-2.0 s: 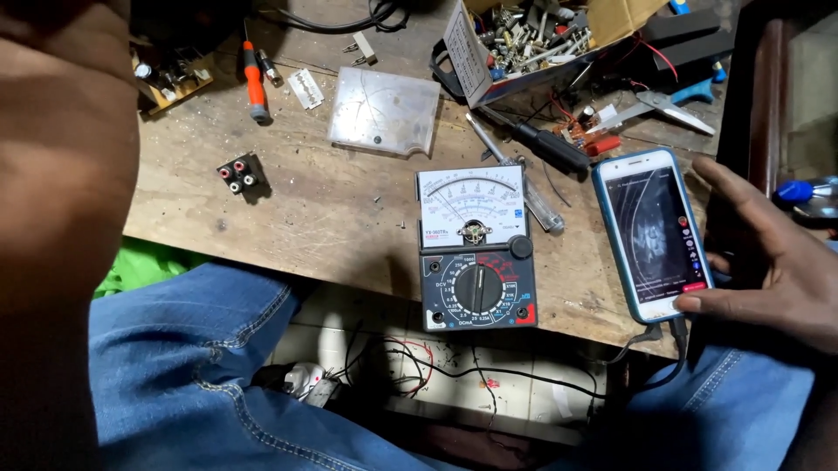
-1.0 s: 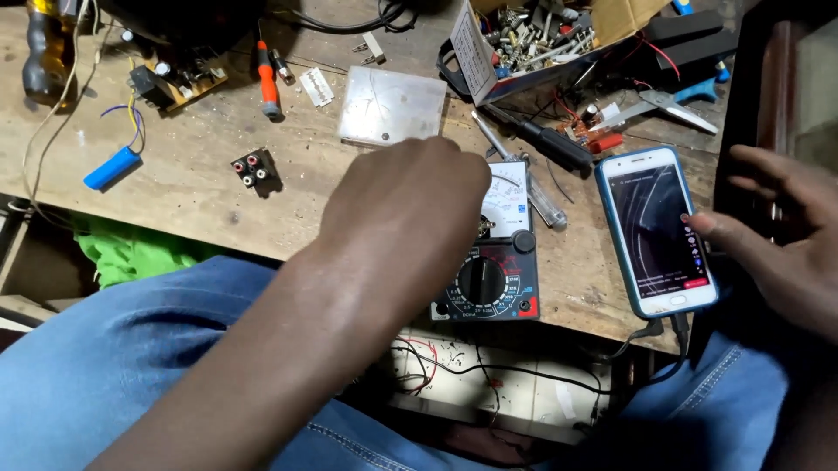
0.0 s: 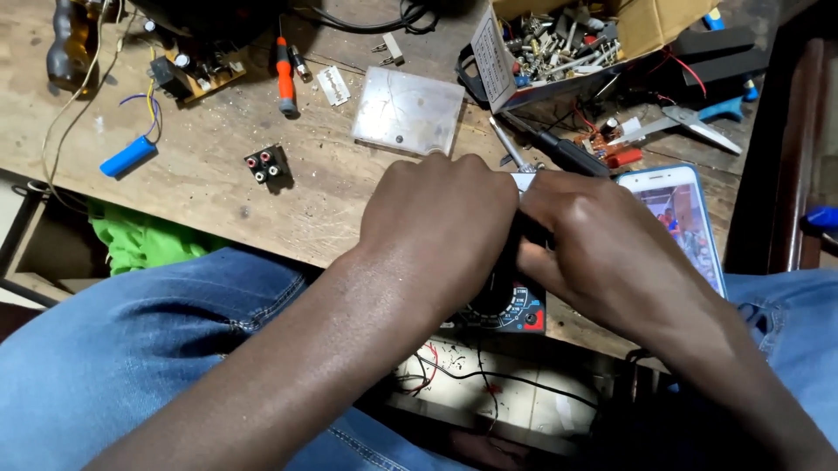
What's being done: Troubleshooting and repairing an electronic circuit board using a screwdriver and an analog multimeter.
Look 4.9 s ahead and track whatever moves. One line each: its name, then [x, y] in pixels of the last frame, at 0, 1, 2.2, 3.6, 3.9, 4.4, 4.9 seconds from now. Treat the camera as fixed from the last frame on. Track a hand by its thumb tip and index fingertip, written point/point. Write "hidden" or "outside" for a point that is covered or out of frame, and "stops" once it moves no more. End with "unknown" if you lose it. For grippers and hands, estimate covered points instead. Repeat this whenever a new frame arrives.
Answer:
left hand: [462, 222]/[455, 220] [492, 276]/[480, 278] [435, 309]/[431, 319] [439, 316]/[424, 318] stops
right hand: [513, 246]/[518, 245] [730, 258]/[757, 141] [719, 282]/[732, 129] [703, 320]/[709, 131] [696, 325]/[692, 140] [697, 302]/[710, 128] [720, 197]/[748, 147]

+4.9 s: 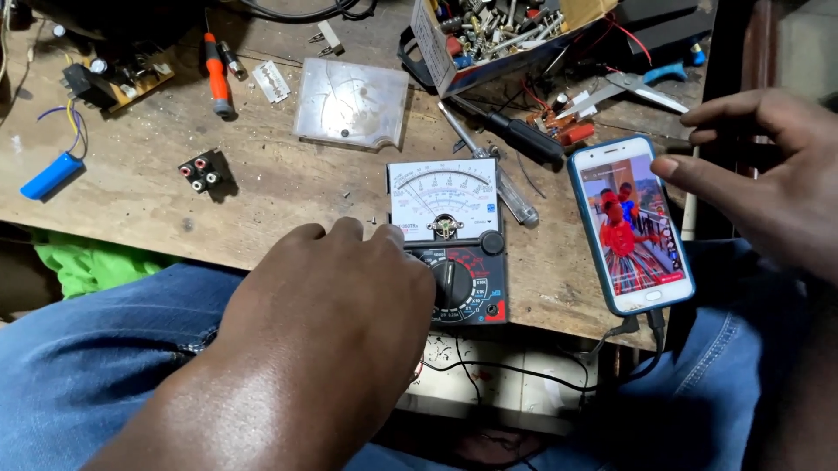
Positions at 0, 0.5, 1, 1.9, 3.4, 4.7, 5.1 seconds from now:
left hand: [392, 324]/[376, 328] [396, 322]/[387, 318] [398, 328]/[395, 315] [403, 320]/[393, 301] stops
right hand: [673, 175]/[698, 122] [667, 161]/[679, 138] [659, 172]/[672, 146] [650, 189]/[669, 154] [645, 172]/[682, 143] [647, 184]/[678, 152] [636, 192]/[671, 156]

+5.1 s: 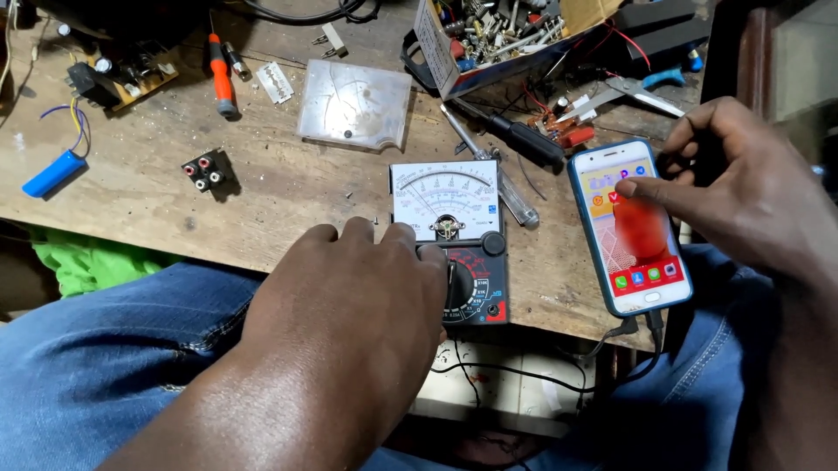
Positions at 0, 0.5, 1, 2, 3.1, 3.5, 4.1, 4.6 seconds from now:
clear-handled tester screwdriver: [504, 184] [504, 184] [504, 184] [504, 184] [504, 184] [517, 177] [605, 203] [576, 173]
left hand: [402, 322]/[396, 300] [417, 299]/[378, 276] [388, 227]/[379, 236] [407, 228]/[400, 219] [405, 250]/[381, 239] [382, 255]/[376, 245] [421, 253]/[388, 248] [406, 258]/[390, 253]
right hand: [636, 192]/[671, 156] [654, 162]/[693, 141] [471, 232]/[460, 224] [462, 241]/[477, 234] [518, 212]/[521, 185] [547, 216]/[543, 192] [626, 214]/[632, 174] [609, 150]/[598, 144]

